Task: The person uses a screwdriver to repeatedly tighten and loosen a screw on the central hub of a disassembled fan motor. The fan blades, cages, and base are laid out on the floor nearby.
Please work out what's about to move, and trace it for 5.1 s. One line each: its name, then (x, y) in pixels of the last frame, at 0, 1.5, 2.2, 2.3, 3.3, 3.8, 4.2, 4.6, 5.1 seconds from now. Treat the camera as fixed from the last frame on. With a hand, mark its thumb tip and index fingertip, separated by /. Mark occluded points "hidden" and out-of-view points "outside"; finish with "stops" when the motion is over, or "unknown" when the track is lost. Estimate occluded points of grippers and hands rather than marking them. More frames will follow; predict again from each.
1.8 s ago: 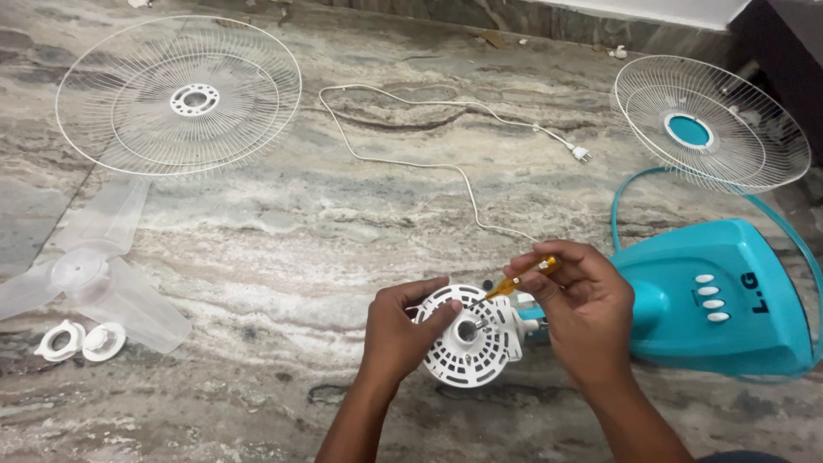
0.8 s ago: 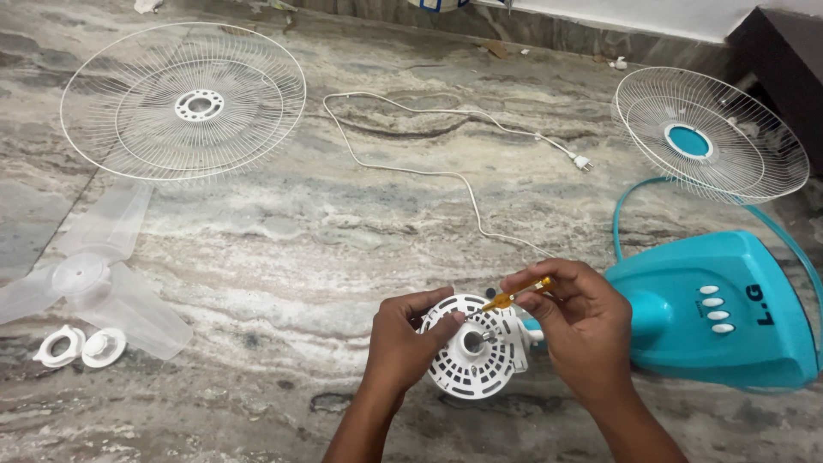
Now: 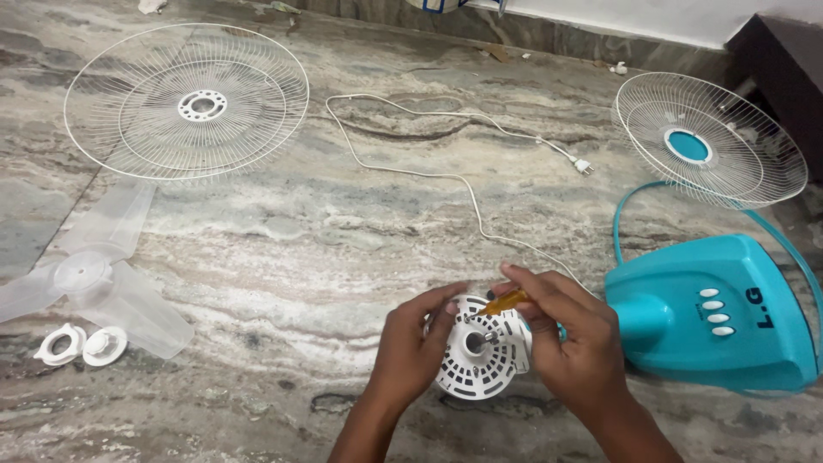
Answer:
left hand: (457, 305)/(466, 284) (454, 316)/(465, 286) (450, 312)/(461, 292) (447, 315)/(459, 292) (441, 314)/(457, 301) (449, 372)/(463, 296) (452, 374)/(464, 296) (483, 375)/(468, 293) (481, 377)/(470, 290)
right hand: (518, 299)/(506, 265) (520, 321)/(493, 277) (500, 306)/(513, 288) (499, 306)/(513, 286) (515, 314)/(492, 276) (512, 313)/(501, 283) (516, 304)/(511, 271) (519, 316)/(497, 291) (507, 316)/(498, 289)

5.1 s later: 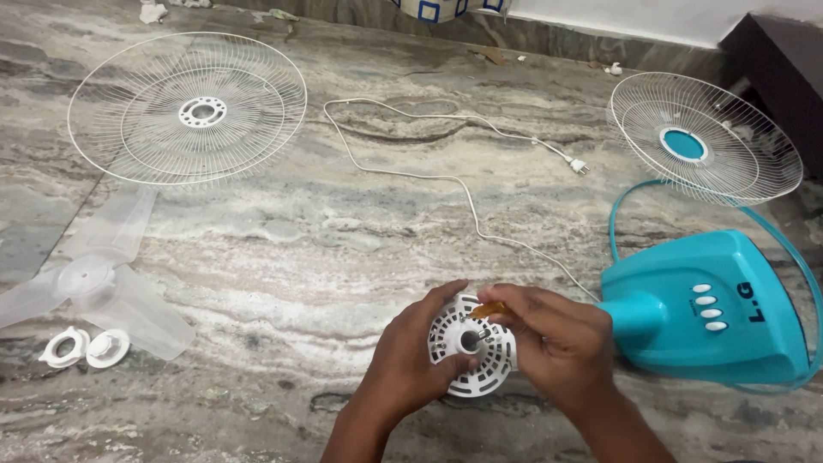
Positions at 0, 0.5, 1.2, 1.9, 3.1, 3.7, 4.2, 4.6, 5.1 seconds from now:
left hand: (476, 369)/(465, 284) (474, 355)/(475, 299) (462, 315)/(462, 298) (462, 313)/(470, 303) (454, 301)/(465, 298) (465, 306)/(468, 296) (463, 312)/(468, 301) (463, 305)/(468, 301) (460, 315)/(463, 299)
right hand: (500, 308)/(491, 282) (489, 310)/(502, 275) (493, 313)/(468, 286) (495, 301)/(497, 286) (495, 305)/(490, 283) (486, 312)/(480, 268) (498, 304)/(479, 284) (487, 301)/(492, 278) (478, 315)/(471, 265)

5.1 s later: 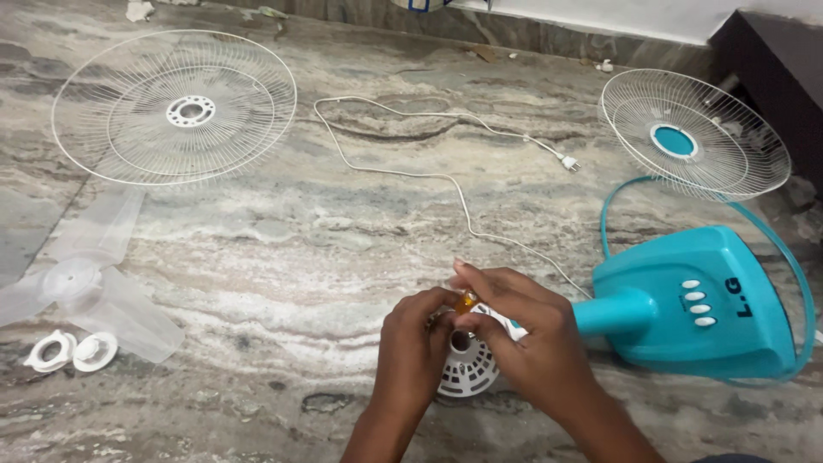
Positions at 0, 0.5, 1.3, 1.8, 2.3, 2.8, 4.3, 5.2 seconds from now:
yellow-handled screwdriver: (465, 304) (474, 308) (480, 300) (488, 318) (479, 313) (486, 312) (543, 342) (560, 366)
left hand: (452, 315)/(454, 300) (454, 314)/(460, 311) (451, 315)/(455, 305) (457, 325)/(453, 316) (459, 316)/(458, 302) (467, 319)/(465, 309) (443, 347)/(426, 310) (452, 307)/(444, 292)
right hand: (469, 315)/(461, 265) (481, 307)/(468, 290) (475, 306)/(478, 284) (480, 319)/(481, 307) (482, 318)/(468, 287) (493, 318)/(478, 307) (502, 338)/(519, 331) (557, 328)/(531, 332)

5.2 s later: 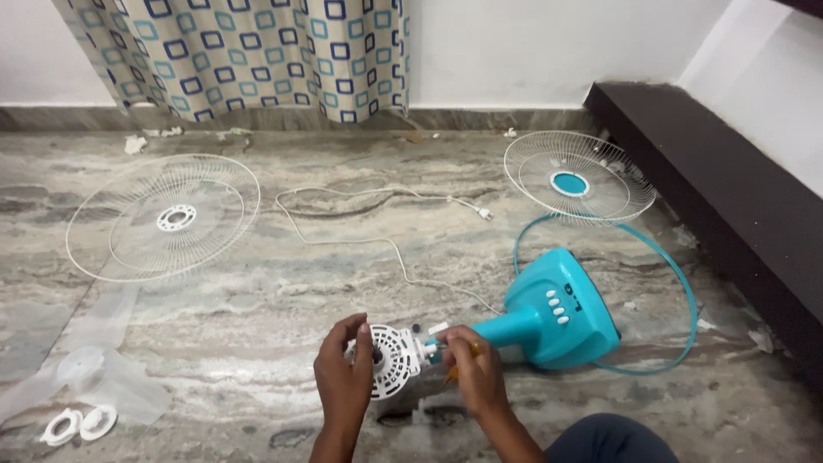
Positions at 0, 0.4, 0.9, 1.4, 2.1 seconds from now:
yellow-handled screwdriver: (460, 364) (474, 346) (456, 356) (454, 361) (441, 375)
left hand: (363, 325)/(361, 316) (368, 337)/(360, 321) (365, 337)/(347, 325) (353, 349)/(343, 339) (205, 293)/(183, 283)
right hand: (454, 333)/(438, 340) (449, 330)/(449, 345) (440, 340)/(438, 313) (437, 344)/(435, 316) (413, 370)/(422, 327)

